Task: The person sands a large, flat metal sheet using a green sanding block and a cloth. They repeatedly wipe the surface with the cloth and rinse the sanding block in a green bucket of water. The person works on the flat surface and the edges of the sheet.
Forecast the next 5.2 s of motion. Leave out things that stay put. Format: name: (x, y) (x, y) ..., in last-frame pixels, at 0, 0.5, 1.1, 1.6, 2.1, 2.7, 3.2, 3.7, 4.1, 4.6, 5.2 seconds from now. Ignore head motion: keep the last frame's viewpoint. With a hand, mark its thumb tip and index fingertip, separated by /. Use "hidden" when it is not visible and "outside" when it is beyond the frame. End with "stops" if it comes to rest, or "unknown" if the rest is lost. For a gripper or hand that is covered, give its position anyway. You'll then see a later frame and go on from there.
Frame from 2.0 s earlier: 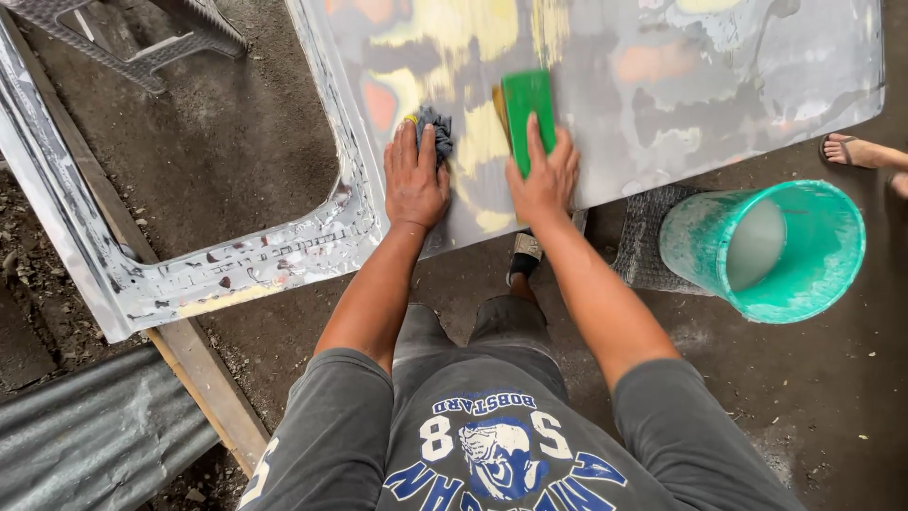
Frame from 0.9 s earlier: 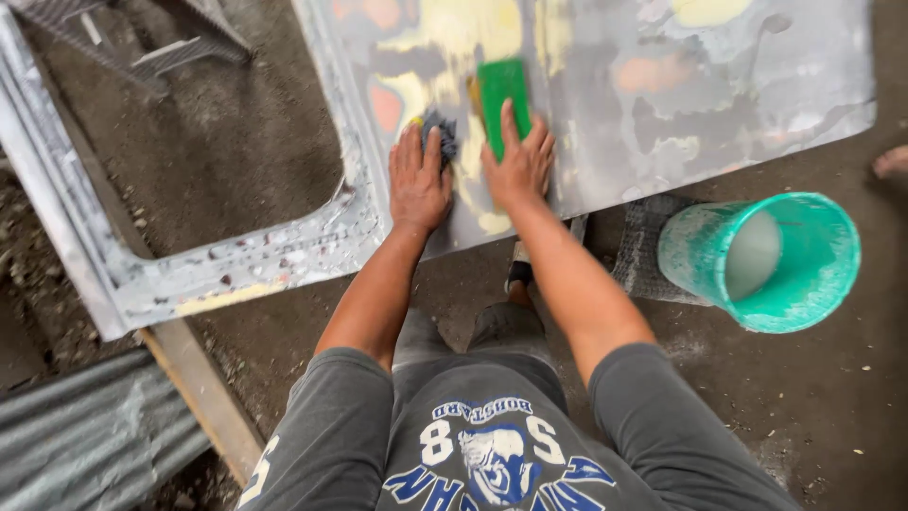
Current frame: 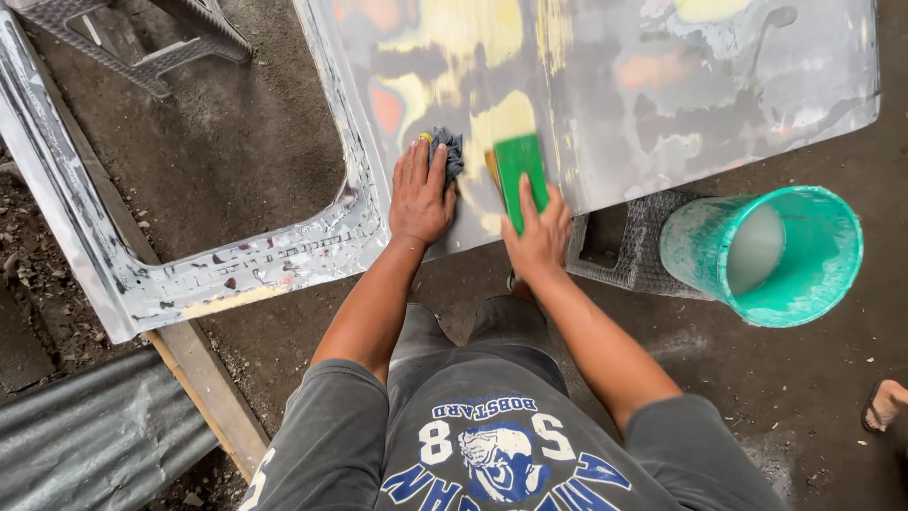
green sanding block: (521, 180) (532, 126) (531, 106) (526, 81) (516, 145) (530, 157) (532, 190) (523, 160) (525, 85) (521, 144) (520, 148)
right hand: (506, 221)/(526, 177) (512, 170)/(537, 121) (509, 151)/(535, 100) (504, 130)/(531, 77) (500, 186)/(521, 136) (514, 197)/(534, 150) (513, 224)/(534, 180) (509, 203)/(528, 155) (504, 136)/(528, 85) (503, 183)/(524, 137) (503, 188)/(521, 141)

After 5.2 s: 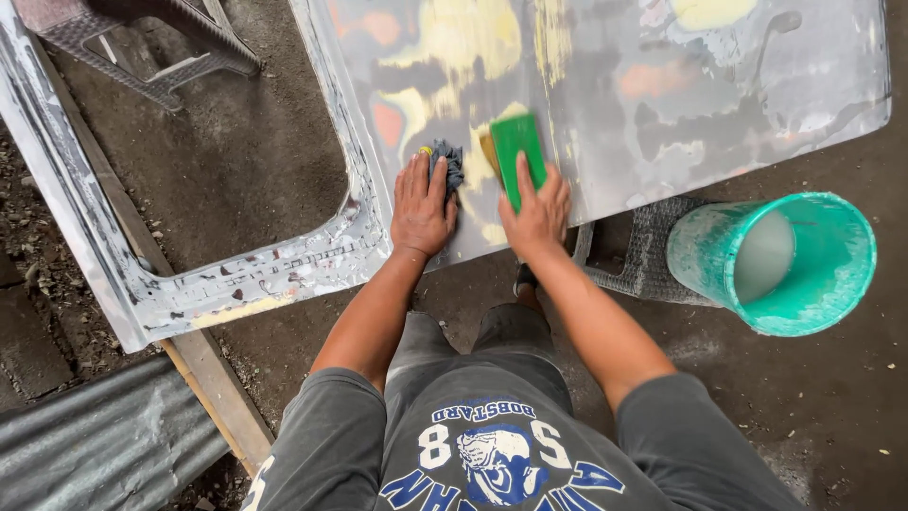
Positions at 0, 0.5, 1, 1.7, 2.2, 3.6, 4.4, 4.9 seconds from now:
green sanding block: (519, 159) (519, 209) (529, 192) (538, 201) (532, 149) (535, 215) (524, 163) (525, 204)
right hand: (502, 198)/(520, 152) (506, 247)/(524, 204) (513, 233)/(534, 188) (520, 234)/(540, 191) (515, 196)/(537, 149) (517, 250)/(536, 206) (509, 203)/(526, 156) (512, 245)/(528, 202)

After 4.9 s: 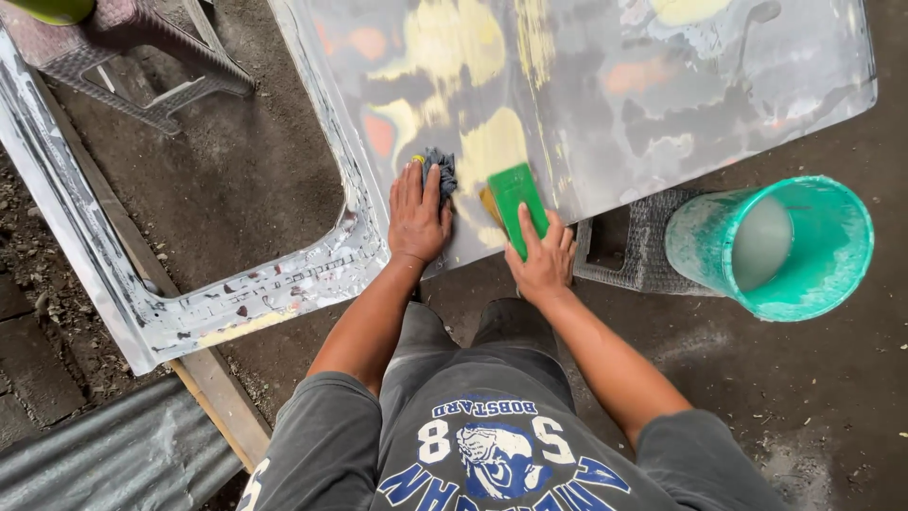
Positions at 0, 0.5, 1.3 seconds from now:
green sanding block: (518, 207) (531, 191) (508, 205)
right hand: (508, 249)/(521, 206) (517, 234)/(535, 188) (502, 247)/(512, 203)

